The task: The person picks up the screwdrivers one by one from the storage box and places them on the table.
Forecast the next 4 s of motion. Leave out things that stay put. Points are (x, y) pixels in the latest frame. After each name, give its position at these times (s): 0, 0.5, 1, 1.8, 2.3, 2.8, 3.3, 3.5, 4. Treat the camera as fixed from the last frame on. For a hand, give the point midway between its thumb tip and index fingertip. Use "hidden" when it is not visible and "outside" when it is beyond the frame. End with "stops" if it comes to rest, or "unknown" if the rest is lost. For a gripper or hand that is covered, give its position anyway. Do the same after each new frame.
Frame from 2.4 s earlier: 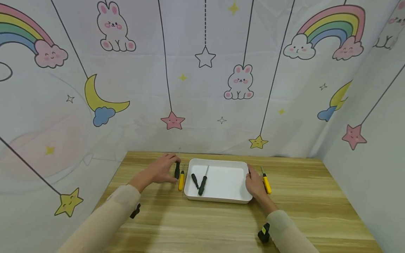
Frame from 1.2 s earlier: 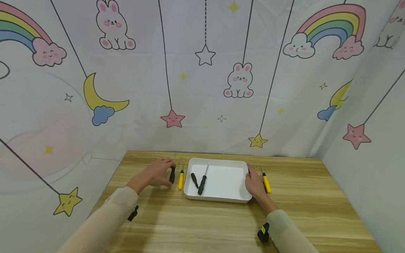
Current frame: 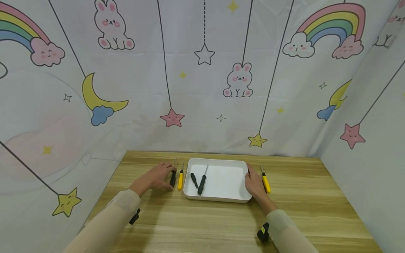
left hand: (173, 179) (173, 179) (173, 179) (173, 177) (174, 172) (177, 168) (184, 168) (187, 168) (193, 172)

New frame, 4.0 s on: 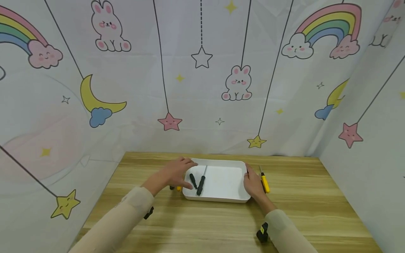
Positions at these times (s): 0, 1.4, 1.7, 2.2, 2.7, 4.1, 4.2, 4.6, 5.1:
left hand: (193, 175) (198, 180) (199, 181) (200, 183) (200, 184) (200, 183) (200, 183) (199, 181) (197, 178)

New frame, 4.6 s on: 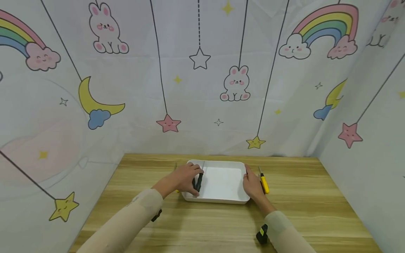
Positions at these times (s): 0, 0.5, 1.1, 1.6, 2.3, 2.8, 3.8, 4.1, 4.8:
long black-handled screwdriver: (200, 179) (198, 176) (196, 174) (193, 173) (189, 173) (186, 173) (183, 173) stops
left hand: (198, 182) (196, 180) (195, 178) (191, 176) (188, 177) (186, 176) (183, 176) stops

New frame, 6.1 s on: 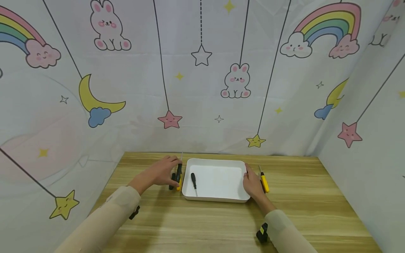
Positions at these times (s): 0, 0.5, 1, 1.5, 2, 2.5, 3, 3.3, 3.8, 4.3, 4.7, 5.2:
long black-handled screwdriver: (179, 169) (178, 169) (177, 169) (175, 169) (173, 169) (171, 170) (171, 170) (169, 171) (169, 172) (168, 172) stops

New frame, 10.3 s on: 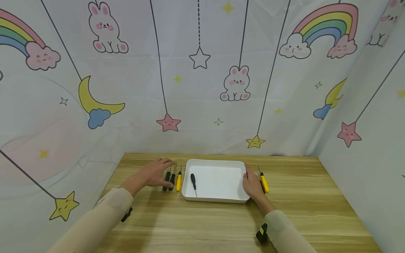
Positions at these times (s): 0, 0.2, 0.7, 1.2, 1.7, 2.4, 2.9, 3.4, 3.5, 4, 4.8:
left hand: (172, 173) (174, 173) (176, 172) (179, 172) (183, 173) (188, 175) (190, 178) stops

